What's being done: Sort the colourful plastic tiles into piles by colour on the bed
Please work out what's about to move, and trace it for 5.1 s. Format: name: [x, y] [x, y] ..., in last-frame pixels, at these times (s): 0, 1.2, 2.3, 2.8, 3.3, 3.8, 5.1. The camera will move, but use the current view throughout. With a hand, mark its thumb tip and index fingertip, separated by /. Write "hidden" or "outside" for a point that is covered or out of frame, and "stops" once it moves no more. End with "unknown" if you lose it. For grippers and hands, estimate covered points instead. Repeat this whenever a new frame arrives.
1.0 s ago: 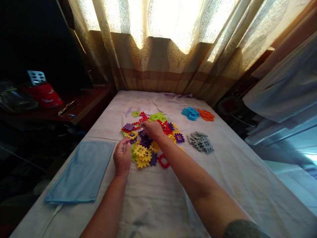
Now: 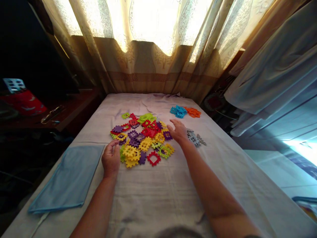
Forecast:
grey plastic tile: hidden [154, 122] [184, 129] [184, 131] [184, 131] hidden hidden
grey plastic tile: hidden [151, 122] [151, 122] [151, 122] [151, 123] [182, 133] hidden
pile of grey tiles: [193, 138] [193, 138] [193, 138] [193, 138] [193, 138] [193, 138] [203, 127]
right hand: [168, 125]/[170, 120] [134, 132]/[132, 127] [183, 131]/[185, 128] [161, 126]/[160, 124] [152, 123]/[151, 121] [182, 134]/[182, 130] [189, 124]/[191, 120]

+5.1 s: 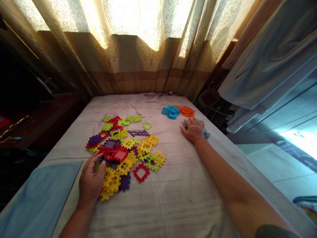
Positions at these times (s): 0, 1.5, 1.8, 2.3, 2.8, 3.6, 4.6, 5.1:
lime green square frame tile: [154, 163] [166, 157] [171, 154] stops
lime green plastic tile: hidden hidden hidden [96, 164] [89, 161] [167, 147] [172, 153] [172, 153]
left hand: [103, 161]/[103, 155] [132, 183]/[132, 176] [128, 179]/[129, 174] [95, 174]/[93, 165] [93, 160]/[88, 155] [168, 149]/[166, 141] [97, 165]/[100, 158] [98, 179]/[99, 176]
right hand: [182, 126]/[184, 121] [160, 159]/[165, 149] [168, 156]/[173, 148] [181, 146]/[180, 143] [184, 146]/[181, 144] [186, 143]/[183, 142] [183, 146]/[181, 144] [183, 147]/[180, 145]

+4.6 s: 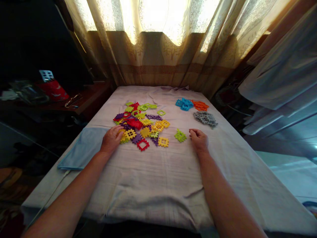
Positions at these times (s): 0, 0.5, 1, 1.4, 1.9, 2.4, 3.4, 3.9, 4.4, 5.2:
solid lime green tile: hidden hidden [122, 136] [122, 136] [122, 134] [121, 133] [171, 134] [182, 132] stops
lime green lattice tile: [154, 134] [154, 134] [154, 134] [154, 134] [154, 134] [154, 134] [154, 134] [154, 134] [156, 133] [168, 135]
left hand: [122, 132]/[123, 129] [122, 140]/[122, 140] [117, 139]/[120, 139] [122, 141]/[121, 138] [118, 137]/[121, 137] [115, 132]/[116, 132] [165, 134]/[166, 133] [153, 138]/[154, 135] [155, 137]/[154, 137] [165, 140]/[166, 138]
right hand: [190, 130]/[189, 130] [190, 131]/[188, 131] [189, 131]/[187, 132] [189, 132]/[187, 132] [188, 132]/[186, 133] [188, 132]/[185, 132] [174, 136]/[173, 139] [184, 132]/[186, 127] [188, 131]/[189, 127] [188, 131]/[187, 129]

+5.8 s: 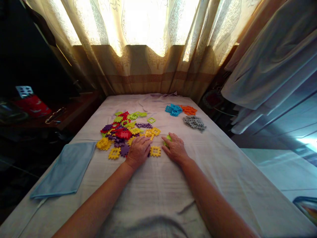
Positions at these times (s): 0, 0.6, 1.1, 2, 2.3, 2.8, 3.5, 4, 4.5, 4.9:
stack of lime green tiles: [168, 141] [165, 120] [162, 118] stops
lime green plastic tile: hidden [135, 129] [135, 129] [166, 117] [167, 119] hidden hidden hidden hidden hidden
lime green plastic tile: hidden hidden hidden hidden hidden hidden [132, 133] [133, 133] [162, 118] [166, 120]
left hand: [149, 146]/[153, 142] [127, 139]/[130, 136] [129, 137]/[132, 132] [136, 140]/[140, 137] [136, 140]/[140, 137] [137, 139]/[139, 138] [135, 139]/[136, 139] [135, 139]/[135, 142] [124, 131]/[124, 133] [104, 135]/[99, 135]
right hand: [163, 146]/[163, 137] [161, 121]/[164, 116] [145, 129]/[145, 129] [170, 117]/[171, 118] [171, 120]/[172, 121] [154, 119]/[153, 119] [137, 132]/[136, 133] [135, 133]/[135, 134] [163, 116]/[163, 117] [172, 118]/[172, 119]

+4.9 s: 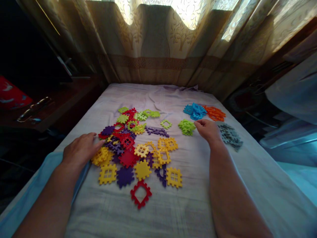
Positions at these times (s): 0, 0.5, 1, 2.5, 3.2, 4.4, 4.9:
lime green plastic tile: [102, 140] [101, 139] [113, 134] [188, 126] hidden hidden hidden
lime green square frame tile: [166, 124] [166, 124] [166, 124] [166, 124] [166, 125] [186, 124] hidden
left hand: [103, 140]/[96, 139] [103, 140]/[100, 136] [108, 138]/[108, 129] [120, 136]/[122, 130] [127, 140]/[128, 139] [127, 140]/[128, 139] [121, 120]/[122, 117]
right hand: [194, 123]/[193, 124] [194, 118]/[193, 119] [185, 117]/[183, 118] [199, 131]/[197, 131] [168, 130]/[168, 127] [185, 122]/[185, 122] [168, 126]/[165, 128]

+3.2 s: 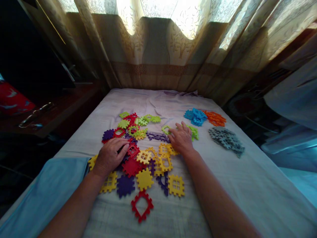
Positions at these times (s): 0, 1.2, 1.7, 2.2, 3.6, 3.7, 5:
lime green square frame tile: [167, 130] [187, 129] hidden hidden hidden hidden hidden
bunch of lime green tiles: [148, 120] [148, 120] [148, 120] [150, 119] [157, 139] stops
left hand: [128, 146]/[129, 144] [128, 146]/[129, 145] [122, 125]/[123, 122] [139, 119]/[137, 118] [123, 138]/[124, 137] [124, 140]/[125, 137] [126, 165]/[130, 160]
right hand: [169, 135]/[169, 132] [186, 128]/[186, 127] [169, 132]/[166, 134] [167, 132]/[164, 134] [167, 133]/[166, 135] [168, 133]/[166, 135] [175, 145]/[170, 144]

